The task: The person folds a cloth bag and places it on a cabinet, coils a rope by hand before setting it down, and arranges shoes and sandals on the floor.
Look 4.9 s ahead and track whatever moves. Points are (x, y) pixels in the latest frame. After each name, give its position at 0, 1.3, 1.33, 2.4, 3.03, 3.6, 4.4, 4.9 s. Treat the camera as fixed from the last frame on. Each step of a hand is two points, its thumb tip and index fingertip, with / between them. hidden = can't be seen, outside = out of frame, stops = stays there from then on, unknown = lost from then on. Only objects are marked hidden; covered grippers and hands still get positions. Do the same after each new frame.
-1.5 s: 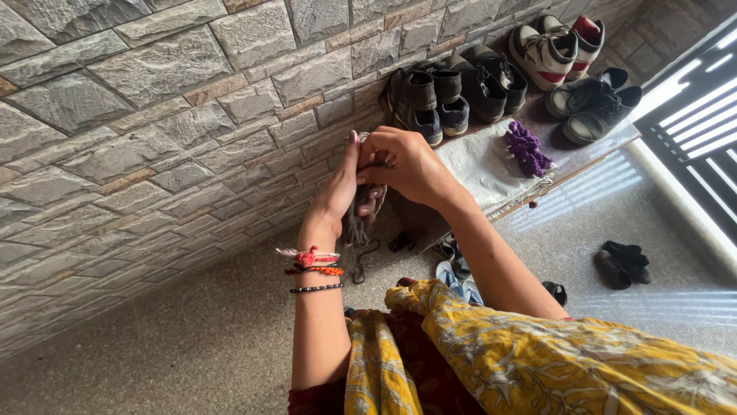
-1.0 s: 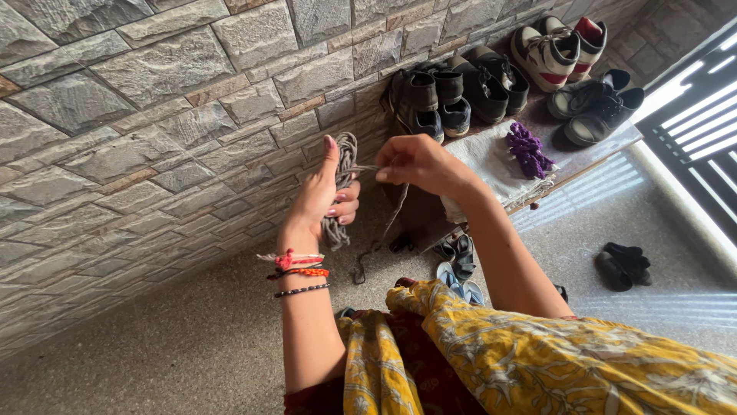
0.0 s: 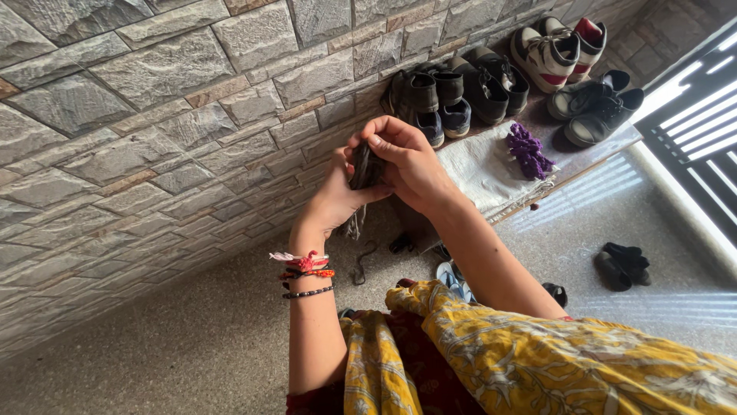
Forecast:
grey rope: (360, 182) (289, 181) (284, 182) (346, 190) (342, 182) (357, 192) (357, 188) (347, 193)
left hand: (390, 185)/(363, 152) (251, 147)/(279, 164) (247, 149)/(275, 166) (333, 143)/(358, 179) (340, 137)/(354, 178) (374, 156)/(372, 158) (386, 175)/(379, 166) (371, 167)/(369, 173)
right hand: (372, 138)/(368, 136) (356, 188)/(352, 199) (356, 189)/(351, 201) (361, 201)/(359, 190) (366, 192)/(366, 177) (374, 153)/(372, 143) (368, 161)/(365, 152) (382, 156)/(380, 149)

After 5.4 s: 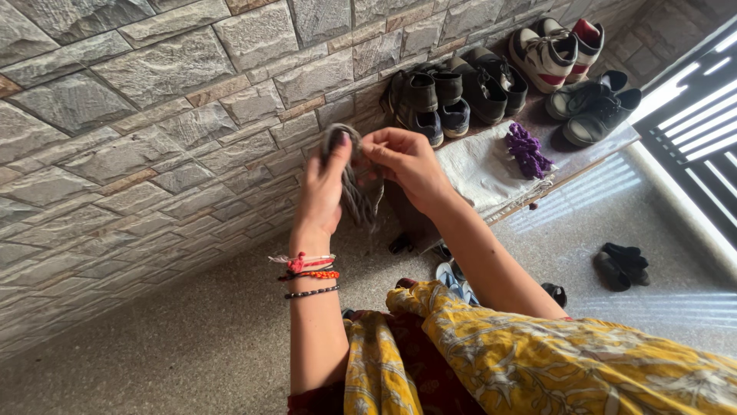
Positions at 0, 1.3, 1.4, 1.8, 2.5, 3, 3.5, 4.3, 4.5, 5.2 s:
grey rope: (351, 179) (319, 156) (313, 154) (271, 175) (339, 187) (355, 195) (362, 198) (363, 181) (365, 183) (312, 164)
left hand: (341, 140)/(354, 142) (324, 138)/(340, 140) (311, 133)/(326, 147) (249, 147)/(272, 158) (342, 162)/(358, 181) (348, 152)/(368, 200) (365, 170)/(383, 202) (386, 187)/(382, 186) (387, 185)/(385, 193) (291, 138)/(316, 153)
right hand: (371, 145)/(363, 142) (348, 179)/(346, 188) (345, 185)/(345, 192) (359, 201)/(367, 204) (350, 202)/(353, 185) (363, 183)/(365, 166) (371, 152)/(372, 143) (383, 125)/(369, 143) (382, 122)/(366, 140) (365, 158)/(350, 167)

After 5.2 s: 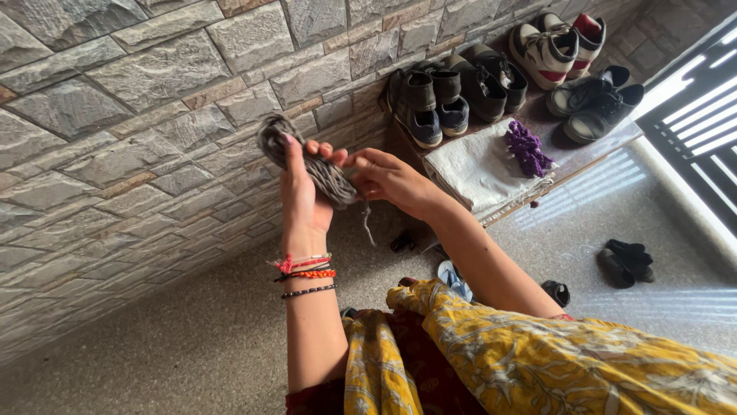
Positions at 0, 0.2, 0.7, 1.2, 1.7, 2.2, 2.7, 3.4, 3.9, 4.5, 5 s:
grey rope: (309, 163) (294, 161) (281, 185) (325, 178) (347, 196) (349, 186) (340, 172) (331, 162) (318, 161) (337, 143) (334, 150)
left hand: (286, 137)/(313, 151) (264, 143)/(296, 151) (250, 164)/(279, 171) (334, 154)/(339, 185) (367, 169)/(371, 190) (369, 190)/(369, 187) (348, 169)/(354, 162) (315, 140)/(332, 144) (292, 151)/(314, 136) (350, 148)/(339, 133) (350, 158)/(333, 138)
right hand: (362, 155)/(347, 165) (353, 177)/(343, 183) (348, 208)/(350, 217) (353, 216)/(353, 206) (358, 191)/(351, 173) (360, 182)/(363, 172) (363, 161)/(361, 165) (366, 163)/(361, 161) (357, 182)/(349, 164) (385, 148)/(375, 153) (377, 156)/(372, 158)

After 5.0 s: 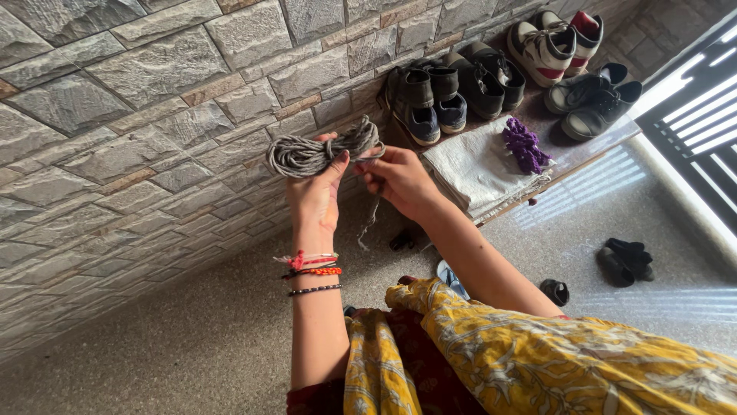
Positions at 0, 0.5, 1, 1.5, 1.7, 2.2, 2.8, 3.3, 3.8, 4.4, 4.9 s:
grey rope: (326, 150) (319, 161) (340, 172) (345, 170) (345, 168) (359, 181) (376, 209) (365, 205) (349, 173) (350, 169) (374, 201)
left hand: (342, 158)/(325, 138) (336, 166)/(321, 152) (342, 169)/(339, 167) (348, 180)/(346, 156) (337, 169)/(338, 156) (347, 178)/(349, 172) (369, 205)/(371, 196) (362, 196)/(351, 187) (337, 168)/(340, 158) (333, 168)/(337, 153) (361, 192)/(372, 182)
right hand: (370, 155)/(365, 157) (353, 181)/(357, 187) (359, 159)/(362, 161) (365, 165)/(366, 163) (363, 171)/(360, 167) (369, 187)/(368, 183) (397, 184)/(384, 177) (375, 179)/(372, 169) (364, 176)/(360, 167) (375, 173)/(380, 174) (388, 180)/(383, 178)

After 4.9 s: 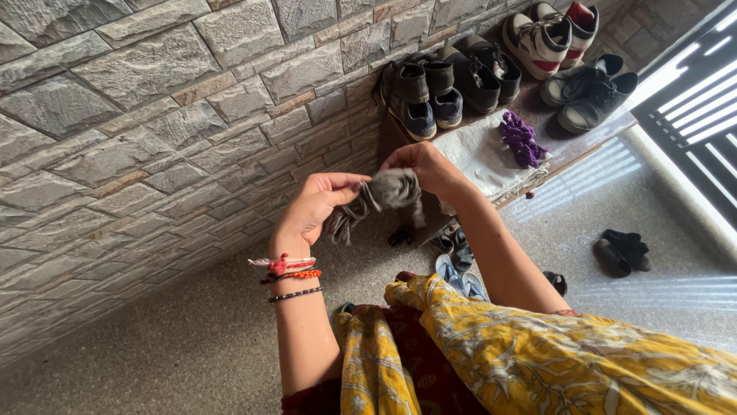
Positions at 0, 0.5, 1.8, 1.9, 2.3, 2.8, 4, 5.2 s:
grey rope: (372, 198) (362, 202) (363, 178) (362, 182) (357, 191) (351, 190) (357, 198) (365, 192)
left hand: (359, 189)/(370, 179) (356, 187)/(357, 186) (341, 158)/(361, 165) (355, 159)/(369, 171) (350, 161)/(361, 165) (337, 161)/(349, 165) (347, 155)/(362, 166) (355, 148)/(375, 160)
right hand: (386, 177)/(381, 175) (374, 166)/(372, 159) (375, 164)/(375, 165) (371, 165)/(371, 167) (367, 172)/(358, 169) (376, 161)/(370, 157) (365, 173)/(359, 153) (376, 160)/(379, 145)

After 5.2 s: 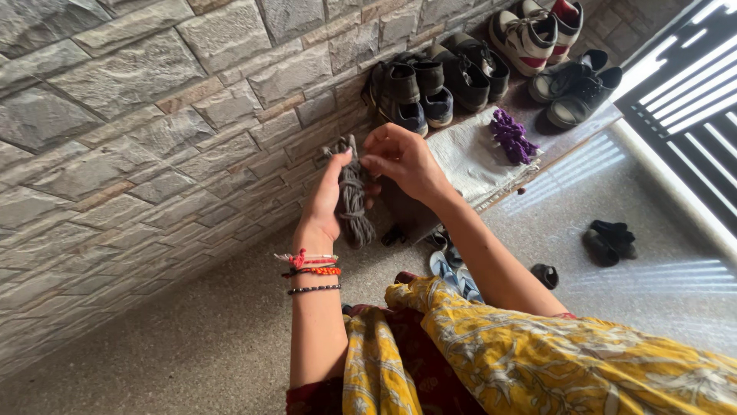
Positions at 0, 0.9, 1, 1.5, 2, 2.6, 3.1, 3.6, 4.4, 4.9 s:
grey rope: (351, 193) (465, 136) (480, 134) (486, 143) (467, 155) (470, 152) (474, 165) stops
left hand: (346, 152)/(365, 164) (401, 149)/(401, 156) (405, 157)/(411, 151) (415, 159)/(417, 154) (414, 158)/(415, 151) (412, 158)/(412, 149) (413, 155)/(413, 149) (432, 140)/(436, 124) (451, 196)/(461, 177) (453, 217)/(465, 197)
right hand: (366, 163)/(369, 148) (428, 177)/(438, 140) (433, 176)/(445, 141) (436, 181)/(447, 156) (432, 194)/(440, 169) (433, 190)/(446, 154) (433, 179)/(442, 154) (441, 147)/(432, 138) (457, 205)/(455, 185) (459, 231)/(457, 209)

